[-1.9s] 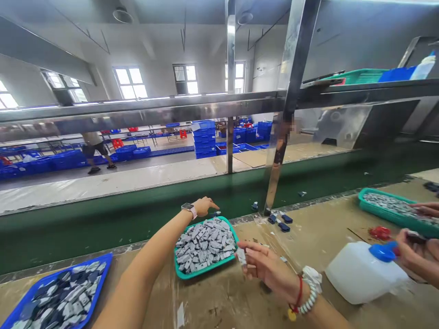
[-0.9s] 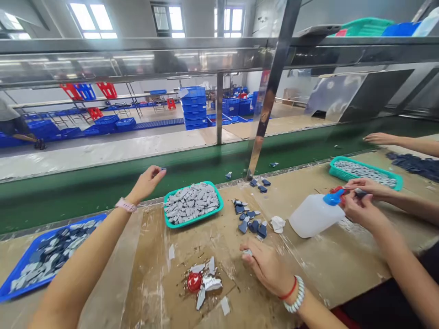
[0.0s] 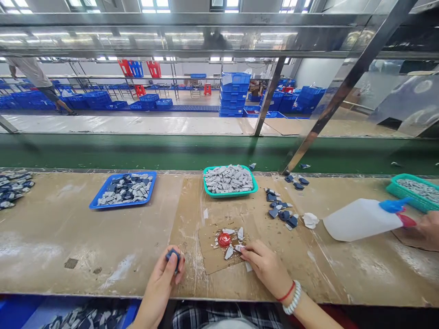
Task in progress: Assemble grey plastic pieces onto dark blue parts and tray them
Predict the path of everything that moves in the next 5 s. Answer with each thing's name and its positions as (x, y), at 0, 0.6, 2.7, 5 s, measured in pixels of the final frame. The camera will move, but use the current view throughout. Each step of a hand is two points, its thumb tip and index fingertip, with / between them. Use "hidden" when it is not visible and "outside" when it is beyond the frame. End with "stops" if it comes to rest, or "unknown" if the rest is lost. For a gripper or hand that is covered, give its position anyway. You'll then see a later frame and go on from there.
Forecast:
small grey plastic piece: (239, 249) (246, 242) hidden hidden
dark blue plastic part: (174, 260) (232, 244) hidden hidden
left hand: (177, 252)/(181, 259) (247, 251)/(243, 242) (223, 154)/(221, 149) unknown
right hand: (243, 253)/(239, 254) (253, 249)/(247, 243) unknown

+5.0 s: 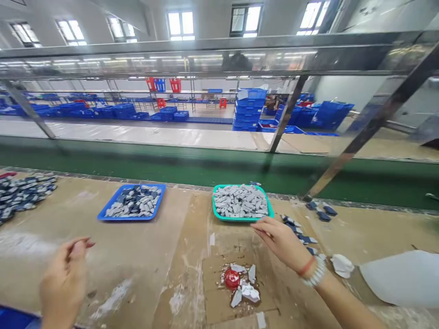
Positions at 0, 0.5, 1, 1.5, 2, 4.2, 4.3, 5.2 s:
dark blue plastic part: hidden (246, 178) (240, 178) (175, 215) (199, 313) hidden hidden hidden
small grey plastic piece: hidden hidden hidden (263, 266) (255, 294) hidden hidden hidden
dark blue plastic part: hidden hidden hidden hidden hidden (244, 179) (244, 179) (200, 175)
right hand: (256, 230)/(250, 230) (230, 200)/(233, 203) (239, 197)/(235, 201) (271, 268)/(265, 264) (263, 303)/(255, 297) (246, 206)/(243, 211) (245, 204)/(241, 206) (271, 279)/(267, 275)

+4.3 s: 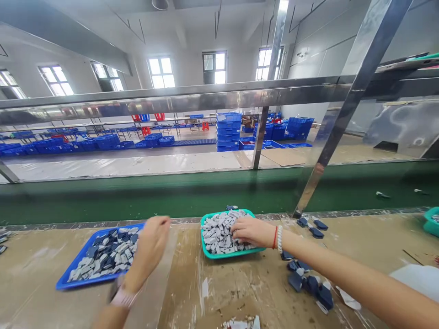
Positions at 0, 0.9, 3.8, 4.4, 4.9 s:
dark blue plastic part: (232, 207) (187, 209) hidden hidden hidden
small grey plastic piece: hidden hidden (293, 259) outside outside
dark blue plastic part: hidden hidden (245, 200) (166, 283) outside
left hand: (174, 221)/(176, 215) (188, 201)/(189, 206) (256, 191)/(253, 191) (176, 292)/(170, 276) outside
right hand: (238, 238)/(234, 241) outside (299, 264)/(290, 258) outside outside

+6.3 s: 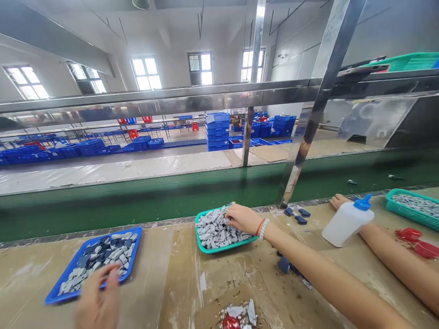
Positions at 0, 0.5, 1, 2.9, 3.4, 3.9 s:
dark blue plastic part: hidden (222, 197) (193, 196) hidden hidden hidden
right hand: (229, 223)/(227, 220) (271, 285)/(266, 279) unknown

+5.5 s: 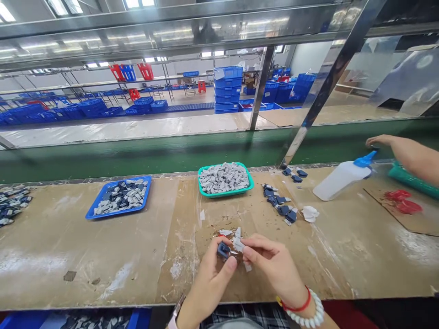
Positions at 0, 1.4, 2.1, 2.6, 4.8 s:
small grey plastic piece: hidden hidden (258, 242) (240, 244) hidden
dark blue plastic part: hidden hidden (268, 178) (207, 204) hidden
right hand: (243, 251)/(238, 246) (231, 192)/(225, 189) (262, 248)/(259, 249) (245, 248)/(241, 249) (223, 173)/(225, 170)

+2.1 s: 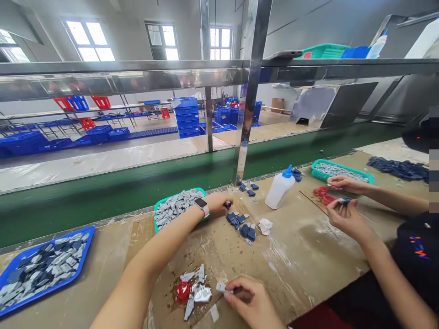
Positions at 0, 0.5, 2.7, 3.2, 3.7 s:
small grey plastic piece: (222, 288) (203, 298) hidden hidden hidden
dark blue plastic part: (227, 205) (152, 265) hidden hidden hidden
small grey plastic piece: hidden hidden hidden (248, 285) (209, 299)
dark blue plastic part: hidden hidden hidden (234, 220) (222, 222)
left hand: (234, 207)/(232, 205) (145, 254)/(161, 257) (93, 296)/(103, 283) (231, 220)/(235, 217) (228, 233)/(224, 220)
right hand: (226, 295)/(224, 297) (208, 302)/(206, 305) (183, 210)/(185, 206) (252, 287)/(242, 277) (219, 306)/(213, 306)

